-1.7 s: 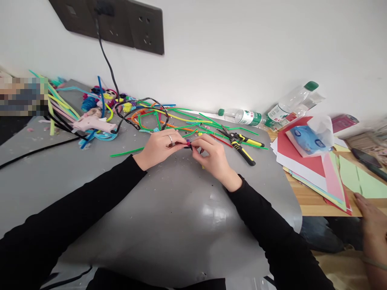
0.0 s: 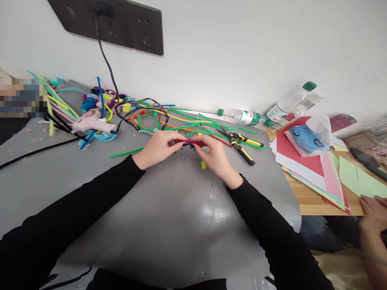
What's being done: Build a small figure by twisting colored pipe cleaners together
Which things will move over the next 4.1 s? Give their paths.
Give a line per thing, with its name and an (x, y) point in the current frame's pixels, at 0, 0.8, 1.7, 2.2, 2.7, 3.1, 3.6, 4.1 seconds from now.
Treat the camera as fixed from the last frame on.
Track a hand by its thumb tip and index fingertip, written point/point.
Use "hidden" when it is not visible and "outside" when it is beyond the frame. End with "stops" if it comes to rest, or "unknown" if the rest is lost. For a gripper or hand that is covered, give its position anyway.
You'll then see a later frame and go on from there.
magenta pipe cleaner piece: (190, 142) (192, 142) (198, 138) (198, 139) (189, 149) (183, 151) stops
small dark purple pipe cleaner piece: hidden hidden (180, 142) (182, 141) (189, 140) (189, 142) stops
left hand: (185, 142)/(188, 142) (187, 145)/(190, 145) (178, 143)/(183, 145) (184, 140)/(186, 141) (191, 140)/(190, 139) (193, 141)/(185, 142) stops
right hand: (195, 145)/(189, 143) (195, 145)/(192, 146) (205, 138)/(199, 136) (205, 138)/(199, 135) (195, 144)/(194, 142) (196, 147)/(191, 144) (196, 144)/(191, 146) (195, 146)/(194, 148)

